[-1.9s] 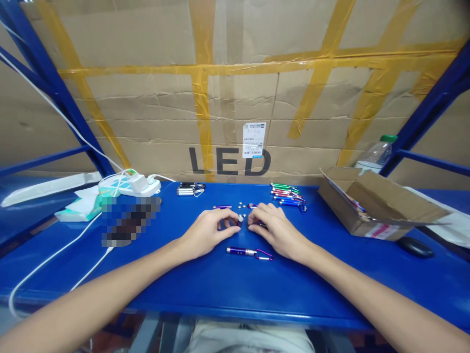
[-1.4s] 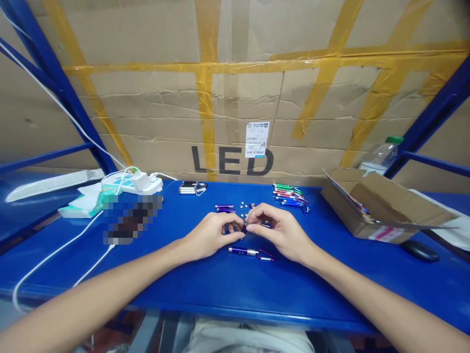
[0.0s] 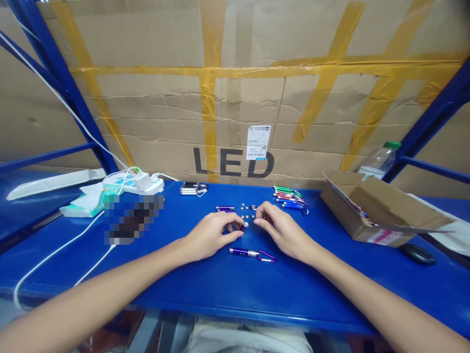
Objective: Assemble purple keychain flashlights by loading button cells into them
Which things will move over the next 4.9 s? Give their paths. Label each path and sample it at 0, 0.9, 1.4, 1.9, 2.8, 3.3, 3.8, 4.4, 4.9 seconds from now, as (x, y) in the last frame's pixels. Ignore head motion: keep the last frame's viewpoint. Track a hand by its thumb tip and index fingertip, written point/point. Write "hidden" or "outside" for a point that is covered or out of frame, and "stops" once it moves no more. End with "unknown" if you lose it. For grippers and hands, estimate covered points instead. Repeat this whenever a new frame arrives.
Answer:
left hand: (243, 233)/(245, 227) (244, 234)/(246, 229) (241, 228)/(243, 222) (242, 230)/(245, 224) (244, 229)/(247, 223) (243, 222)/(244, 224) (248, 222)/(243, 233) (242, 227)/(242, 225) (245, 225)/(242, 225)

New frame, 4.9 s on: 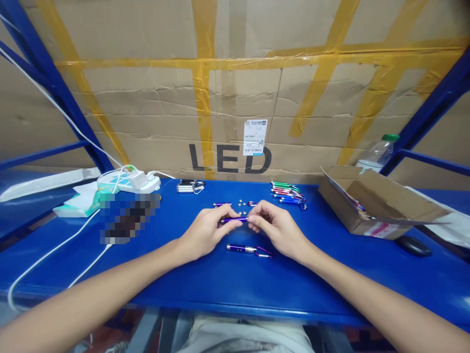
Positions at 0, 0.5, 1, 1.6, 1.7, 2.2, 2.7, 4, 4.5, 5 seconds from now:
purple end cap with carabiner: hidden (256, 221) (259, 221) (255, 211) (255, 210) (250, 215) stops
right hand: (248, 216)/(251, 222) (258, 219)/(260, 222) (256, 210)/(260, 217) (253, 211)/(258, 218) (252, 213)/(259, 216) (250, 219)/(243, 221) (249, 220)/(250, 218) (252, 221)/(244, 218) (254, 218)/(243, 214) (253, 219)/(241, 215)

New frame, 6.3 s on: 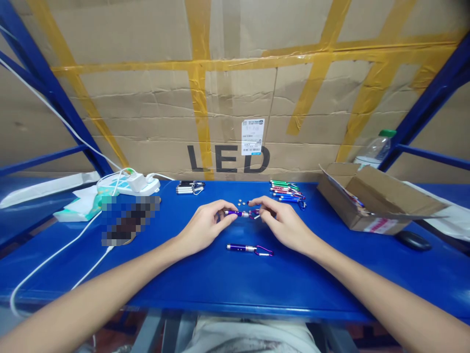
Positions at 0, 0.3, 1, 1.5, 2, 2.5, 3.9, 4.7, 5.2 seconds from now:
purple flashlight body: (236, 213) (236, 216) (245, 225) (245, 224) (249, 232) (245, 245) stops
purple end cap with carabiner: (254, 214) (246, 219) hidden hidden hidden (263, 247) stops
left hand: (237, 215)/(238, 212) (239, 219)/(242, 216) (241, 230)/(241, 224) (241, 232)/(239, 226) (236, 224)/(235, 225) (228, 219)/(233, 216) (241, 223)/(242, 217) (244, 225)/(245, 222) (245, 228)/(245, 225)
right hand: (260, 208)/(249, 208) (246, 221)/(244, 226) (249, 225)/(246, 228) (248, 226)/(244, 227) (249, 237)/(251, 236) (250, 221)/(245, 223) (249, 213)/(253, 214) (251, 210)/(246, 207) (247, 214)/(244, 216)

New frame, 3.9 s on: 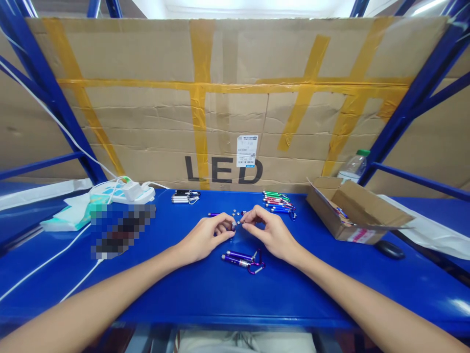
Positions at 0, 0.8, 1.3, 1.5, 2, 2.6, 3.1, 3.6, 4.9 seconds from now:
left hand: (235, 233)/(236, 227) (238, 235)/(240, 232) (239, 238)/(239, 235) (239, 239)/(239, 237) (238, 237)/(238, 233) (235, 233)/(238, 229) (231, 231)/(232, 225) stops
right hand: (244, 224)/(247, 224) (245, 220)/(241, 218) (242, 224)/(238, 226) (240, 227)/(239, 229) (242, 230)/(239, 231) (248, 222)/(243, 220) (244, 227)/(238, 228) (240, 221)/(242, 223) (247, 221)/(237, 215)

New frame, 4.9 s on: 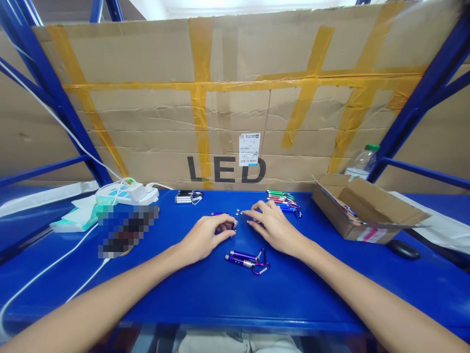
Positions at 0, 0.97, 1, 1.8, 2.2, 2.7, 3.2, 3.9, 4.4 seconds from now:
left hand: (235, 232)/(238, 226) (237, 237)/(238, 233) (237, 237)/(238, 233) (239, 239)/(239, 233) (235, 230)/(238, 215) (235, 232)/(237, 224) (236, 232)/(239, 226) (242, 230)/(239, 237) (235, 232)/(236, 231)
right hand: (250, 221)/(240, 215) (241, 230)/(240, 227) (241, 231)/(238, 227) (235, 238)/(241, 228) (258, 218)/(253, 216) (253, 222)/(254, 224) (248, 219)/(249, 222) (246, 227)/(245, 233) (239, 228)/(244, 232)

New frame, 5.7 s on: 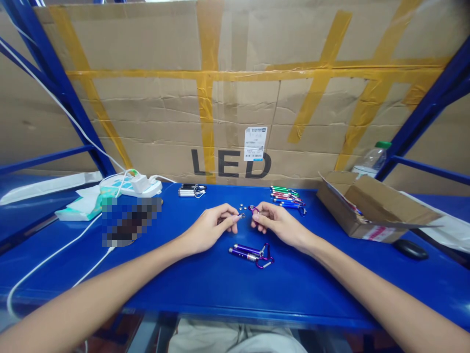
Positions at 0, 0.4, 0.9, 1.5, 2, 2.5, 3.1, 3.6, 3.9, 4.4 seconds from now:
purple end cap with carabiner: (254, 211) (254, 211) (249, 214) (246, 218) (248, 216) (247, 221) (246, 220) (247, 219) (246, 215) (251, 218)
left hand: (241, 216)/(239, 219) (241, 215)/(239, 218) (241, 216)/(240, 218) (243, 218)/(242, 218) (244, 219)/(240, 216) (244, 228)/(242, 224) (243, 228)/(243, 224) (241, 224)/(241, 221) (238, 215)/(240, 214) (236, 225)/(237, 221)
right hand: (250, 215)/(254, 219) (253, 210)/(252, 219) (250, 218)/(241, 220) (249, 224)/(241, 225) (247, 221)/(246, 229) (246, 224)/(247, 233) (248, 226)/(241, 231) (248, 224)/(241, 230) (248, 221)/(240, 220) (256, 214)/(251, 218)

